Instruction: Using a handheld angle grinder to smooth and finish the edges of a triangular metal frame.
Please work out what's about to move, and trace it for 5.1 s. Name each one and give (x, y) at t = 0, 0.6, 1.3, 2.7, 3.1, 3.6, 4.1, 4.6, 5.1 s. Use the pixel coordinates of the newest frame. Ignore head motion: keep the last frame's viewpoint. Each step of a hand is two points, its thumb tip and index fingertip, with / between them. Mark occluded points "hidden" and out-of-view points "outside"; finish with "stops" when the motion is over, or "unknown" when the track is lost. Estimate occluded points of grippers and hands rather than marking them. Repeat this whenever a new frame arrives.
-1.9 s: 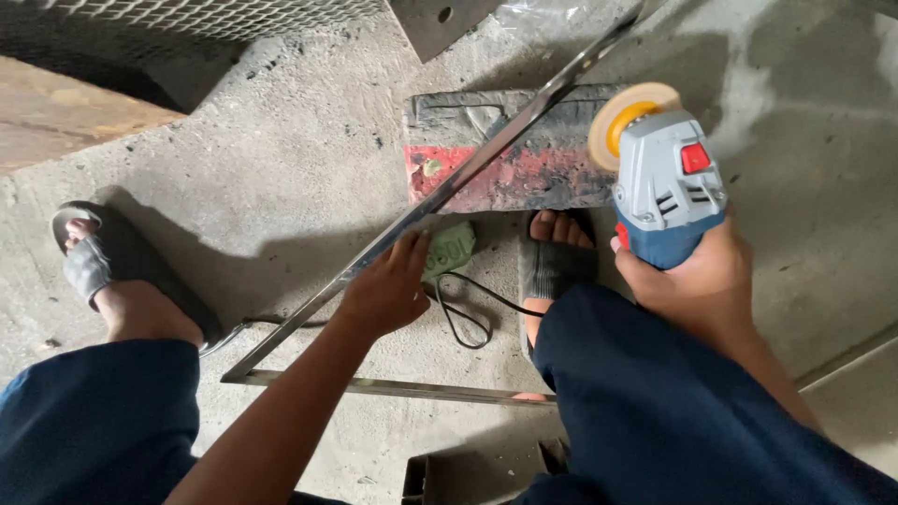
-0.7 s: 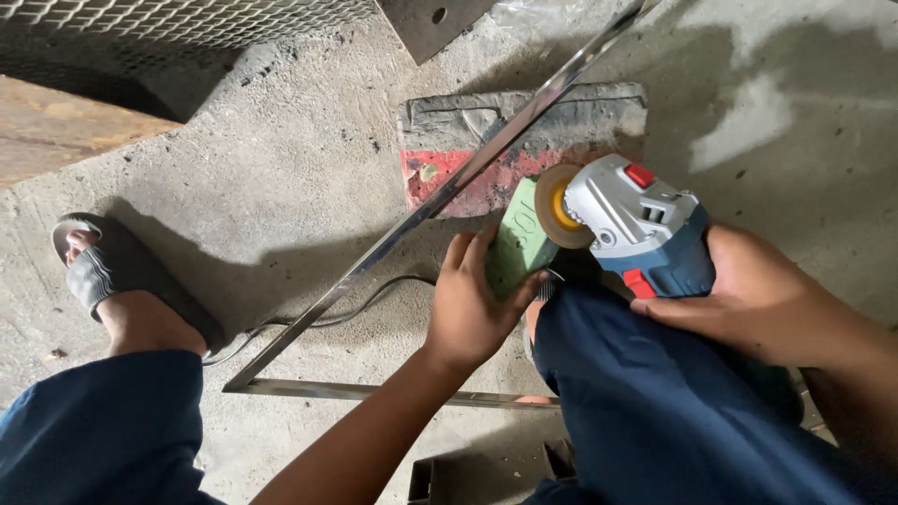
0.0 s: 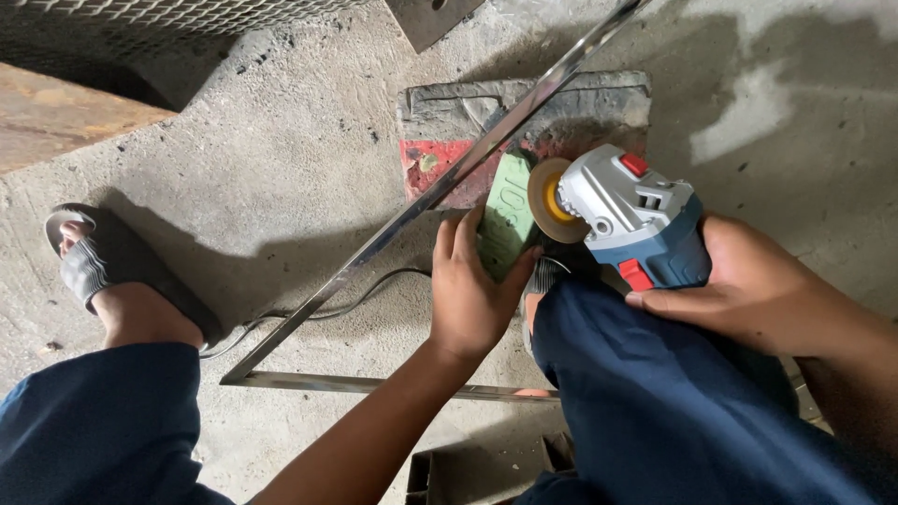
blue and silver angle grinder: (631, 220) (602, 230) (602, 218) (620, 203) (616, 203) (624, 193) (624, 189) (622, 191) (677, 133)
green polishing compound bar: (508, 217) (485, 224) (468, 222) (495, 223) (488, 217) (489, 223) (489, 231) (491, 237) (433, 254)
left hand: (537, 250)/(478, 201) (518, 258)/(460, 219) (500, 252)/(443, 222) (518, 257)/(478, 219) (511, 250)/(471, 210) (509, 258)/(467, 215) (502, 263)/(477, 225) (498, 276)/(478, 231) (441, 281)/(413, 244)
right hand: (630, 296)/(629, 248) (612, 307)/(612, 256) (609, 298)/(607, 240) (616, 285)/(628, 250) (614, 285)/(618, 229) (621, 278)/(636, 251) (621, 271)/(630, 245) (618, 272)/(631, 230) (622, 210)/(636, 193)

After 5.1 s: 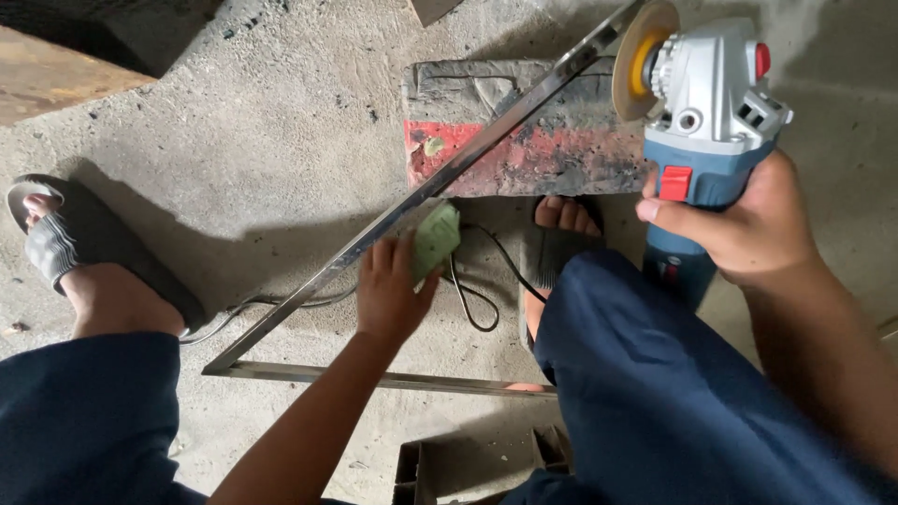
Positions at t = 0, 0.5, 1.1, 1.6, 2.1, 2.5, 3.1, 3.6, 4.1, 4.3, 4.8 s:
blue and silver angle grinder: (706, 126) (643, 103) (646, 96) (649, 83) (666, 79) (621, 85) (626, 88) (607, 100) (559, 134) (609, 99) (593, 97)
left hand: (439, 271)/(411, 232) (441, 222)/(404, 185) (468, 204)/(411, 193) (471, 200)/(413, 192) (470, 195)/(412, 196) (476, 205)/(410, 202) (468, 195)/(409, 203) (468, 195)/(407, 199) (473, 204)/(407, 202) stops
right hand: (640, 206)/(657, 188) (599, 177)/(634, 169) (609, 161)/(644, 123) (602, 152)/(639, 126) (610, 140)/(644, 118) (591, 141)/(646, 113) (590, 161)/(613, 150) (578, 167)/(605, 162) (550, 195)/(602, 137) (573, 172)/(620, 148) (562, 163)/(601, 145)

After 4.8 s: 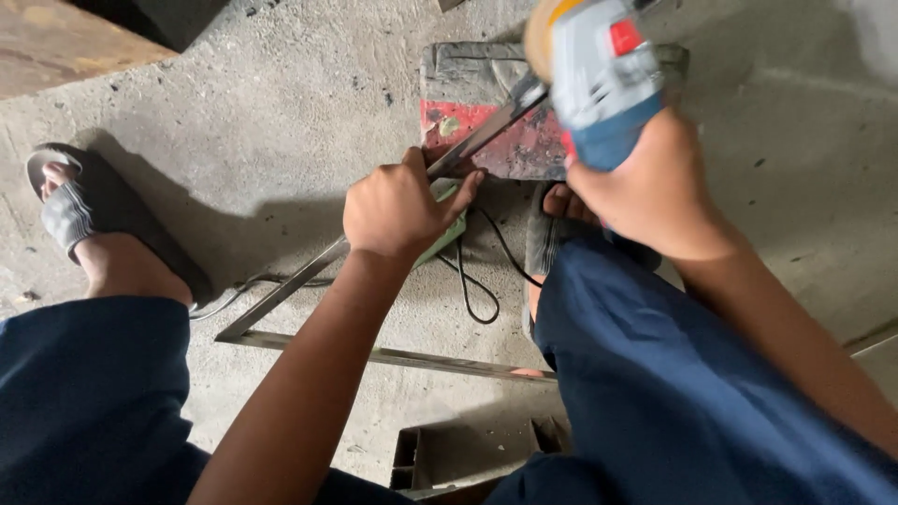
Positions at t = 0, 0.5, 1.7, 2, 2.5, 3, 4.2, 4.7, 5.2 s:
blue and silver angle grinder: (603, 81) (556, 110) (585, 94) (571, 103) (590, 95) (601, 87) (611, 78) (658, 43) (611, 57)
right hand: (570, 146)/(609, 130) (555, 187)/(589, 120) (565, 171)/(615, 118) (552, 186)/(601, 134) (560, 183)/(613, 149) (567, 154)/(626, 144) (590, 143)/(640, 135) (627, 121)/(662, 111) (601, 150)/(633, 149)

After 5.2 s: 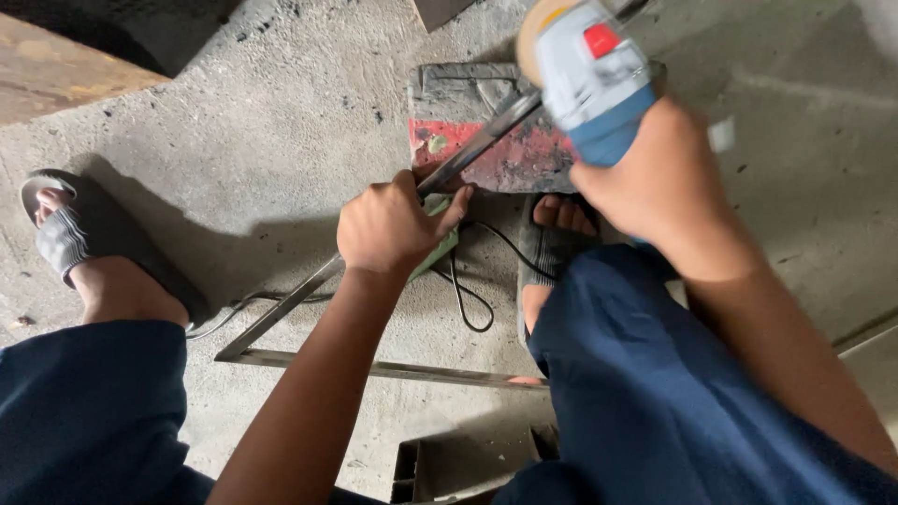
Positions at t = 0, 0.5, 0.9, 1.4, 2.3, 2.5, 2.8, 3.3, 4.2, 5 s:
blue and silver angle grinder: (591, 77) (564, 120) (656, 67) (580, 90) (657, 63) (564, 105) (597, 85) (551, 123) (629, 73) (653, 96)
right hand: (585, 165)/(616, 164) (555, 193)/(593, 143) (626, 137)/(665, 102) (571, 168)/(611, 124) (629, 131)/(667, 104) (562, 185)/(597, 173) (590, 169)/(617, 169) (549, 207)/(598, 136) (605, 154)/(638, 168) (635, 171)/(664, 133)

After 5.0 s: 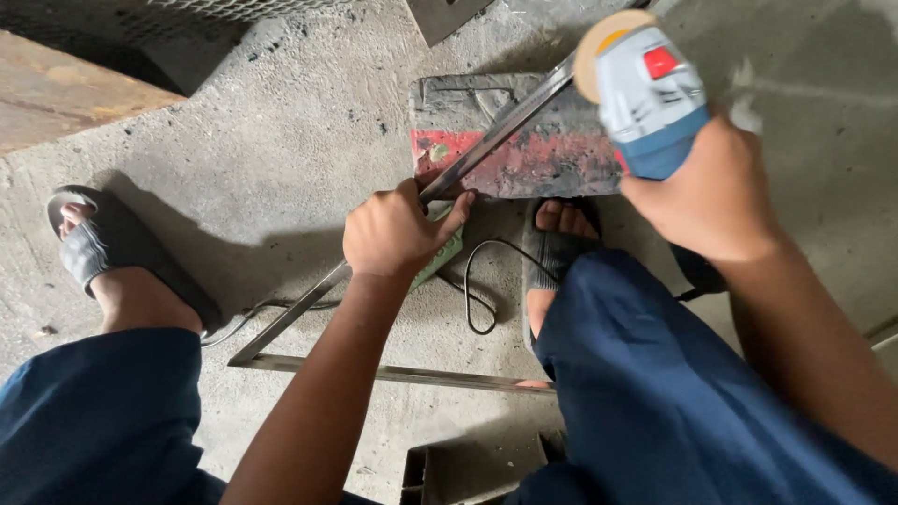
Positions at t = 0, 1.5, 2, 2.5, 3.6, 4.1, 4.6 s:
blue and silver angle grinder: (648, 98) (647, 73) (583, 102) (637, 61) (558, 128) (710, 45) (673, 60)
right hand: (634, 172)/(661, 134) (629, 143)/(657, 139) (580, 171)/(615, 129) (615, 139)/(642, 150) (558, 202)/(587, 170) (667, 107)/(697, 89) (645, 134)/(682, 109)

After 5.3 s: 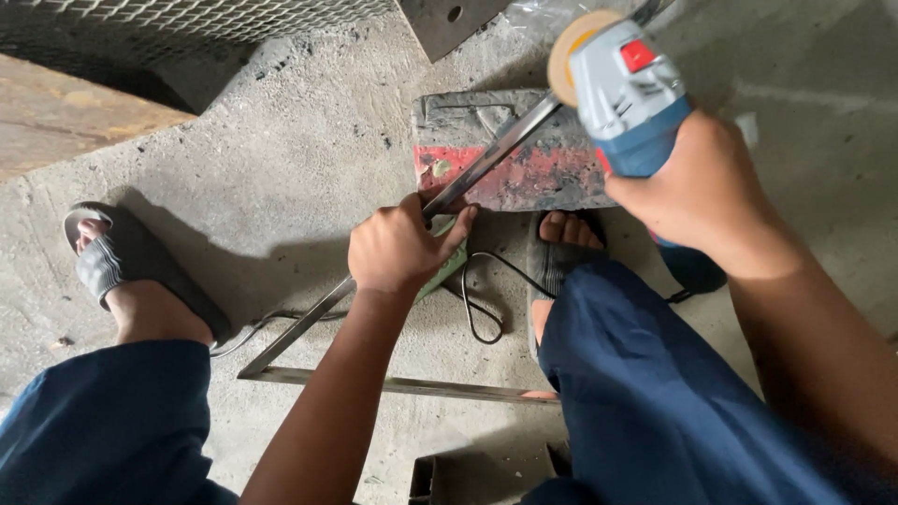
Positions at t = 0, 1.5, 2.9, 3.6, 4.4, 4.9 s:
blue and silver angle grinder: (626, 95) (606, 111) (541, 170) (575, 133) (547, 168) (548, 156)
right hand: (615, 175)/(655, 176) (577, 174)/(635, 166) (540, 216)/(581, 178) (562, 198)/(624, 153) (551, 228)/(599, 166) (546, 216)/(614, 162)

